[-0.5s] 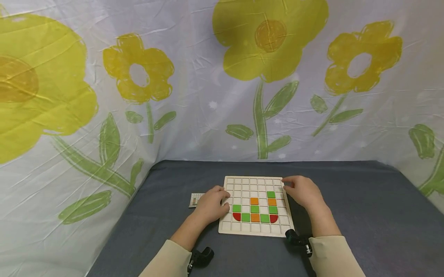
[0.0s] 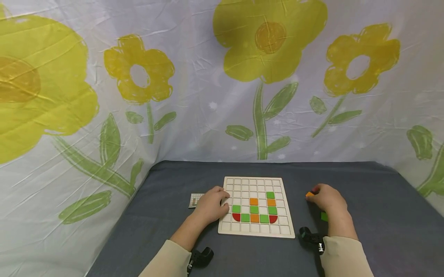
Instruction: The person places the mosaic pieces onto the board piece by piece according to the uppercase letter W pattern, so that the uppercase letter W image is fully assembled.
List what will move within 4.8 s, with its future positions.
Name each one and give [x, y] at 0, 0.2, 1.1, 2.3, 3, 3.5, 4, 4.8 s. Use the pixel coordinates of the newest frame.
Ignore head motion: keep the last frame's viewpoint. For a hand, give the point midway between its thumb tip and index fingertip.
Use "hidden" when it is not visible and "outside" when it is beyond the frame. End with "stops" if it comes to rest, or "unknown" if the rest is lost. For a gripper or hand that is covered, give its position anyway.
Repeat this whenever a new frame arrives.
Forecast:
orange square tile: [310, 195] [311, 195] [307, 192] [249, 191] [241, 203] [237, 202] stops
right hand: [304, 193] [306, 194] [303, 192] [246, 193] [239, 202] [235, 203] [233, 203] [232, 206]

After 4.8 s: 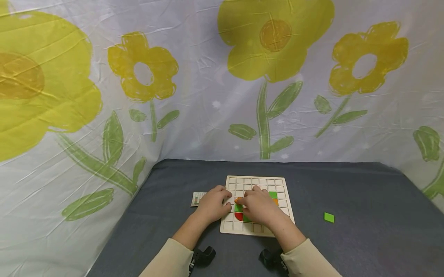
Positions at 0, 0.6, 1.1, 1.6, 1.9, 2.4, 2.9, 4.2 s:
green square tile: [330, 218] [330, 218] [330, 218] [330, 218] [330, 218] [328, 218] [323, 207] [281, 182]
right hand: [234, 205] [236, 205] [243, 197] [281, 186] [303, 194] [319, 217] [315, 207] [277, 184]

